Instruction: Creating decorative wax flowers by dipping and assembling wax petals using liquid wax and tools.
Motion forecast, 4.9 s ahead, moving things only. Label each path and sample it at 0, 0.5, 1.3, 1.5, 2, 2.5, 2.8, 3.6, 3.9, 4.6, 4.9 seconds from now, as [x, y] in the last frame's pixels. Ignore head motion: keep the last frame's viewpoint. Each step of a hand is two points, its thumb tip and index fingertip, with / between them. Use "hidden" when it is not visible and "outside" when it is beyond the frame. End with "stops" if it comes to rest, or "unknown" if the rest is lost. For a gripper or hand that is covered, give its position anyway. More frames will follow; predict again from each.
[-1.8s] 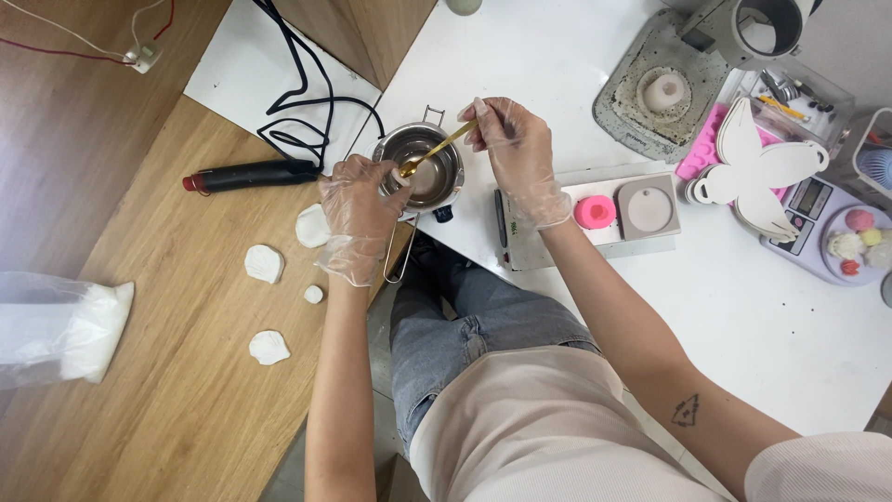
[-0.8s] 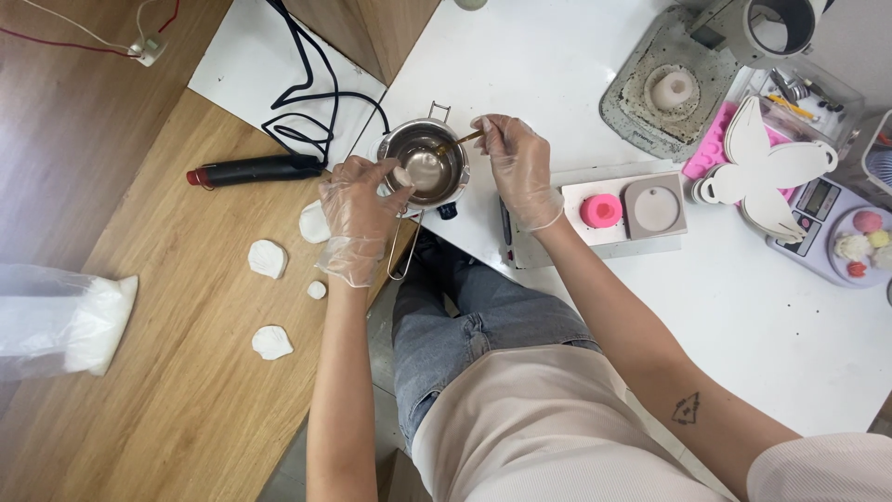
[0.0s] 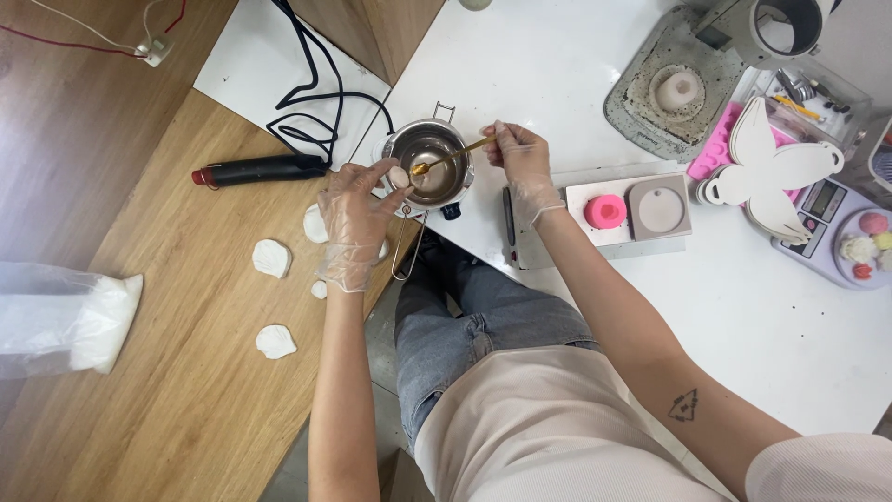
right hand: [497, 124]/[483, 134] [499, 105]/[486, 115] [486, 104]/[477, 108] [486, 104]/[476, 109] [486, 107]/[478, 111] [488, 114]/[481, 117] [487, 123]/[481, 123] [495, 126]/[481, 135] [506, 116]/[491, 127] [499, 112]/[487, 120] [496, 110]/[482, 117]

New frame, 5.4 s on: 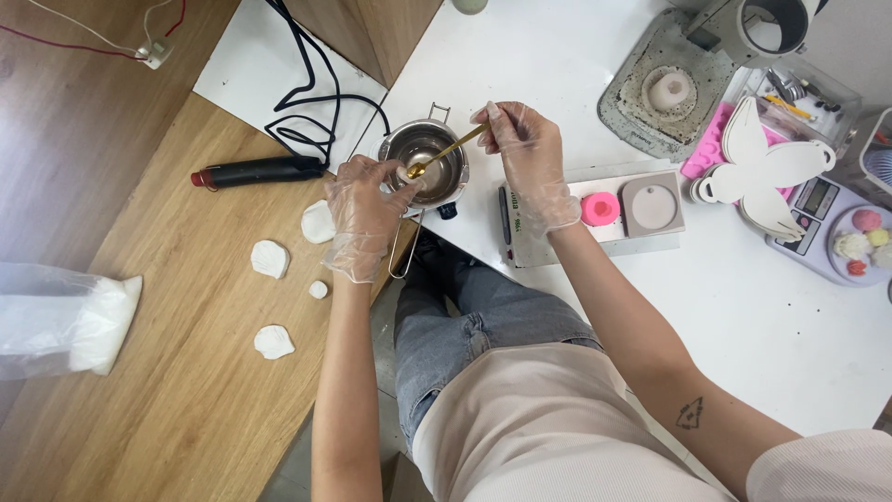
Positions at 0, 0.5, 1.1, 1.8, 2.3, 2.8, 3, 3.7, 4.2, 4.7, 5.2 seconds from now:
gold spoon: [449, 149] [448, 145] [445, 146] [469, 151] [472, 151] [472, 148] [472, 148] [475, 149] [474, 150] [471, 153] [469, 156]
small round white wax piece: [404, 174] [406, 175] [409, 176] [415, 169] [401, 158] [393, 150] [422, 153] [414, 150] [417, 153] [415, 159] [408, 157]
left hand: [421, 189]/[399, 170] [419, 192]/[401, 168] [419, 191]/[403, 169] [423, 185]/[409, 158] [415, 170]/[404, 143] [401, 161]/[402, 137] [433, 168]/[421, 137] [420, 166]/[408, 137] [423, 169]/[410, 139] [421, 171]/[409, 149] [419, 169]/[401, 144]
right hand: [490, 111]/[479, 118] [488, 109]/[478, 113] [470, 126]/[466, 121] [491, 141]/[483, 134] [506, 139]/[498, 133] [506, 133]/[498, 130] [505, 133]/[496, 130] [507, 135]/[498, 132] [506, 136]/[499, 132] [510, 136]/[498, 135] [509, 139]/[495, 142]

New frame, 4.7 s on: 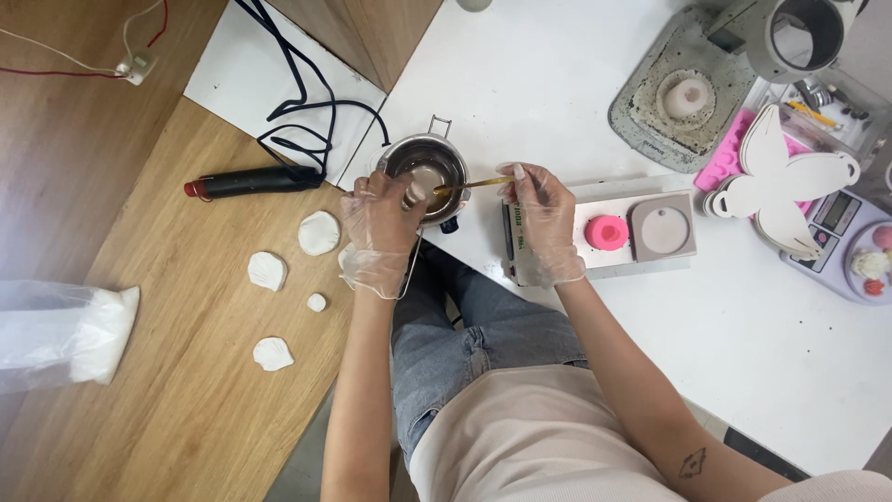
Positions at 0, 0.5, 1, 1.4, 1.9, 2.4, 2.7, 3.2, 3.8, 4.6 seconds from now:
gold spoon: [474, 184] [471, 190] [473, 195] [465, 219] [439, 227] [422, 221] stops
small round white wax piece: [415, 191] [408, 191] [369, 250] outside [371, 501] [332, 353] [309, 347] [306, 344] [307, 343] hidden
left hand: [422, 203]/[409, 180] [420, 204]/[400, 178] [411, 271]/[359, 224] outside/[364, 447] outside/[386, 461] [346, 356]/[325, 347] [323, 350]/[303, 347] [320, 347]/[300, 343] [326, 359]/[286, 353] [317, 319]/[292, 311]
right hand: [515, 172]/[503, 169] [514, 175]/[500, 175] [512, 187]/[499, 182] [501, 210]/[491, 205] [476, 217]/[468, 211] [492, 220]/[508, 193] [513, 218]/[529, 191] [508, 223]/[523, 196] [509, 222]/[518, 194] [528, 228]/[531, 201]

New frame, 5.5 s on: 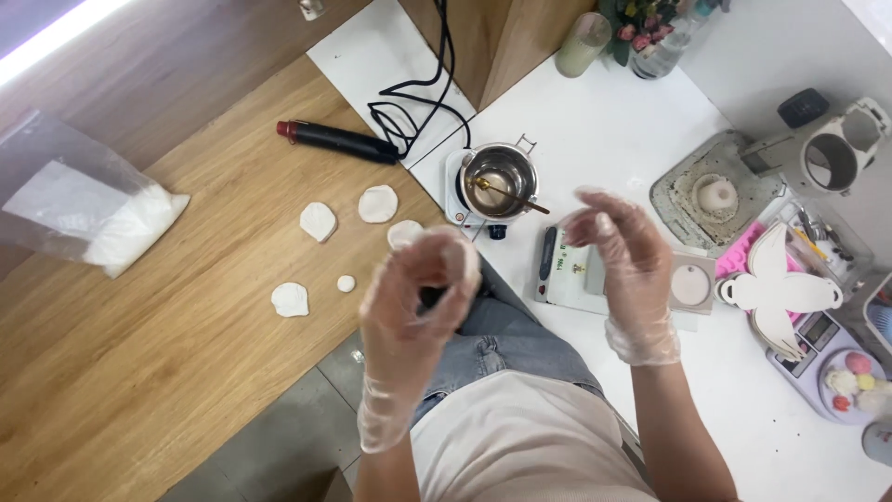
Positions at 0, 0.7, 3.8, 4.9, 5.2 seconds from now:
small round white wax piece: [467, 259] [620, 329] hidden [571, 333] [549, 317]
yellow-handled carving tool: hidden hidden [854, 302] [774, 379] [737, 367]
left hand: [466, 275]/[438, 236] [626, 362]/[610, 281] unknown
right hand: [593, 221]/[584, 197] [650, 365]/[642, 298] [838, 303]/[861, 291] [822, 352]/[750, 367] [750, 350]/[700, 344]

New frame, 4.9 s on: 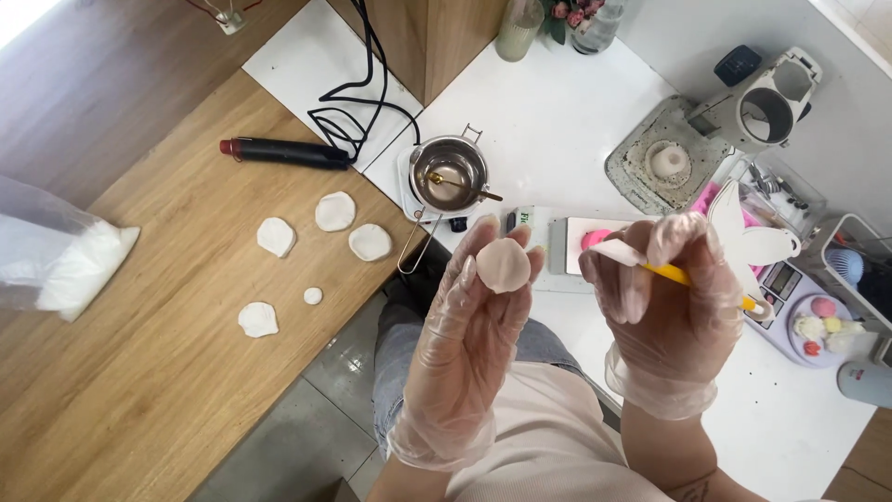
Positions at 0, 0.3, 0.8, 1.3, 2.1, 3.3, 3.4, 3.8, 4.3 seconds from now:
small round white wax piece: [503, 265] [483, 254] [482, 251] [496, 274] [503, 298] [499, 293] [503, 292] [465, 286] [438, 285]
yellow-handled carving tool: [676, 275] [645, 269] [640, 267] [640, 269] [642, 269] [638, 261] [638, 262] [630, 258] [626, 258]
left hand: [464, 272]/[488, 226] [454, 268]/[471, 218] [448, 259]/[477, 215] [457, 272]/[504, 234] [461, 293]/[529, 264] [454, 286]/[512, 252] [461, 282]/[510, 250] [462, 284]/[464, 257] [433, 279]/[437, 258]
right hand: [716, 245]/[660, 270] [657, 254]/[619, 259] [626, 257]/[605, 256] [627, 259]/[606, 259] [635, 256]/[614, 268] [629, 252]/[610, 255] [627, 252]/[606, 250] [617, 246]/[599, 243] [610, 244]/[592, 244]

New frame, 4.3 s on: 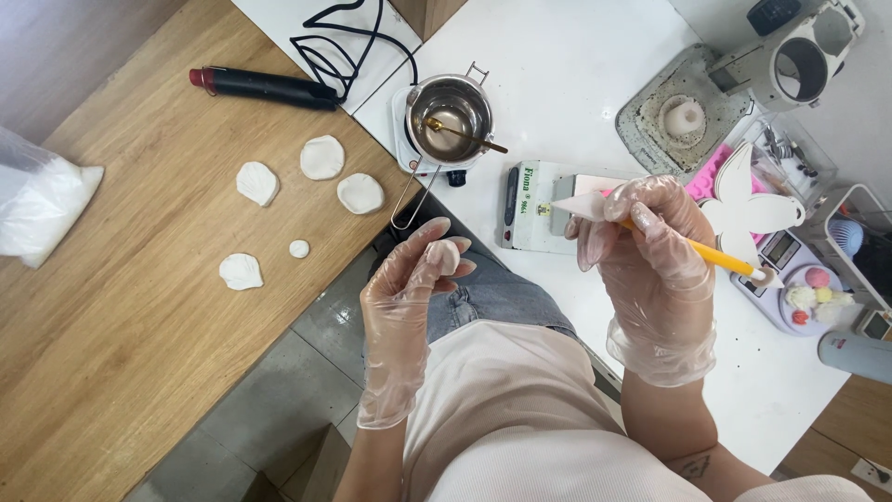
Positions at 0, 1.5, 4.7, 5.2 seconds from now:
small round white wax piece: [443, 257] [316, 267] [288, 241] [288, 241]
yellow-handled carving tool: [665, 237] [632, 228] hidden hidden
left hand: [439, 251]/[442, 226] [307, 250]/[320, 238] [361, 252]/[344, 240] [363, 247]/[347, 234]
right hand: [649, 220]/[624, 219] [609, 204]/[586, 204] unknown

